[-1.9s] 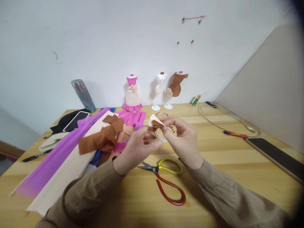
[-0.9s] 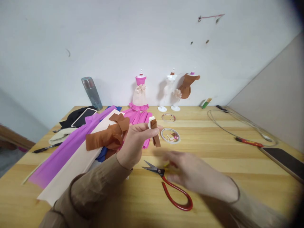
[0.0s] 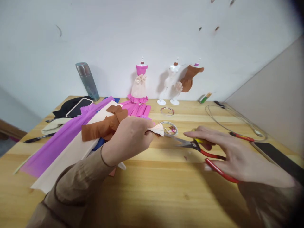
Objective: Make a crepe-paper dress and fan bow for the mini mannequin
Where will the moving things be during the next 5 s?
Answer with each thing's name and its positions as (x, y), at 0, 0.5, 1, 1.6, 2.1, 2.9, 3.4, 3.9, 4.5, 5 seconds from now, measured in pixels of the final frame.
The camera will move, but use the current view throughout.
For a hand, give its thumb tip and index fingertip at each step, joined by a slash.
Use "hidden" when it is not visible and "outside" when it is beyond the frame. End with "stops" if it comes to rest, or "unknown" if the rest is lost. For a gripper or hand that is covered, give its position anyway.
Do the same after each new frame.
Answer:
cream and brown pleated paper bow: (156, 130) (155, 133) (156, 135) (156, 136) (157, 136) (160, 138) (160, 139) (162, 141) stops
red and yellow handled scissors: (203, 149) (188, 141) (185, 141) (184, 142) (184, 143) (183, 144) stops
left hand: (146, 132)/(146, 139) (144, 135)/(141, 140) (146, 137)/(147, 143) (145, 137)/(147, 144) (146, 138)/(148, 143) (148, 140)/(147, 145) (149, 141)/(150, 146) (151, 142)/(150, 148) (152, 142)/(152, 146) (153, 141)/(157, 147)
right hand: (197, 151)/(186, 134) (185, 145)/(176, 127) (183, 141)/(174, 129) (183, 139)/(175, 131) (184, 140)/(177, 133) (181, 142)/(175, 134) (181, 144)/(175, 136) (179, 146)/(173, 138) (181, 144)/(175, 138) (179, 145)/(173, 137)

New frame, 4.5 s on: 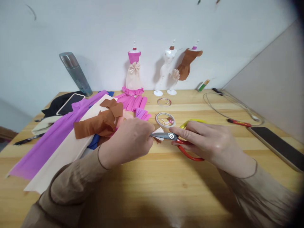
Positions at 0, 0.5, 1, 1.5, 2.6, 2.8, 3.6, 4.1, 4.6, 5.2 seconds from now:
cream and brown pleated paper bow: (158, 133) (159, 133) (154, 127) (154, 121) (154, 122) (154, 123) (156, 132) (159, 128) (159, 129) (161, 125)
red and yellow handled scissors: (179, 137) (179, 137) (193, 133) hidden (159, 161) stops
left hand: (148, 135)/(148, 139) (148, 134)/(153, 140) (145, 127)/(149, 135) (143, 123)/(150, 129) (142, 125)/(144, 131) (142, 126)/(145, 130) (152, 132)/(147, 140) (154, 130)/(160, 136) (153, 132)/(156, 140) (155, 130)/(161, 125)
right hand: (178, 135)/(171, 129) (175, 136)/(170, 129) (184, 137)/(179, 127) unknown

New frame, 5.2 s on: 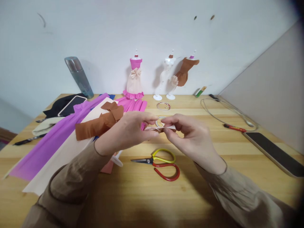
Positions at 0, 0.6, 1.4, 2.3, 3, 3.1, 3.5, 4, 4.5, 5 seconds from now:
cream and brown pleated paper bow: (161, 128) (158, 133) (158, 134) (157, 129) (161, 127) (161, 127) (160, 128) (155, 135) (154, 117) (147, 108)
left hand: (155, 132)/(161, 128) (157, 128)/(155, 132) (149, 128)/(148, 134) (156, 125)/(147, 131) (157, 128)/(154, 136) (158, 128)/(155, 137) (160, 125)/(160, 135) (164, 132)/(160, 141) (153, 118)/(152, 126) (146, 110)/(147, 118)
right hand: (166, 129)/(162, 125) (165, 130)/(160, 127) (166, 132)/(160, 128) (165, 127)/(164, 127) (163, 128)/(162, 127) (163, 128)/(162, 128) (168, 123)/(163, 116) (164, 133)/(160, 136) (179, 114)/(176, 111) (177, 131)/(178, 130)

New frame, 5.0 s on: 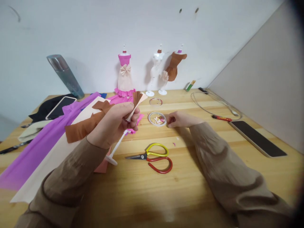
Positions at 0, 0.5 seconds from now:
cream and brown pleated paper bow: (136, 105) (146, 109)
left hand: (135, 107)/(136, 115) (144, 113)/(149, 123)

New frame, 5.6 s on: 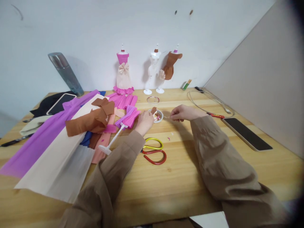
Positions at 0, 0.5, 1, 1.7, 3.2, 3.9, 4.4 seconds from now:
cream and brown pleated paper bow: hidden (161, 109) (160, 110) (158, 111) (154, 111) stops
red and yellow handled scissors: (151, 151) (151, 151) (151, 151) (150, 155) (172, 132) (172, 132) (173, 134)
right hand: (169, 120)/(173, 120) (166, 120)/(173, 121) (165, 118)/(171, 123) (156, 154)/(145, 150) (175, 123)/(166, 131) (174, 125)/(168, 131) (175, 124)/(169, 131)

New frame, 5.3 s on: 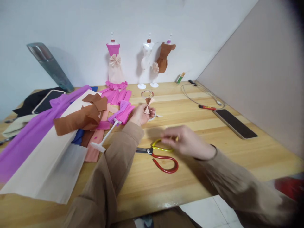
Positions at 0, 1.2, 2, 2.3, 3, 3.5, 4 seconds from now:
cream and brown pleated paper bow: (148, 105) (147, 101) (145, 100) (143, 98) (134, 104) (127, 102) (134, 106)
short strip of white tape: (158, 116) (156, 113) (156, 108) (157, 102) (138, 109) (138, 110) (136, 115)
left hand: (148, 105)/(148, 107) (148, 101)/(152, 102) (146, 101)/(145, 103) (144, 102)/(147, 99) (131, 107)/(134, 116) (126, 107)/(128, 113) (130, 112)/(132, 118)
right hand: (160, 138)/(159, 140) (157, 111)/(160, 114) (159, 106)/(163, 108) (162, 104)/(166, 107) (144, 110)/(145, 115) (145, 111)/(145, 116) (143, 114)/(143, 119)

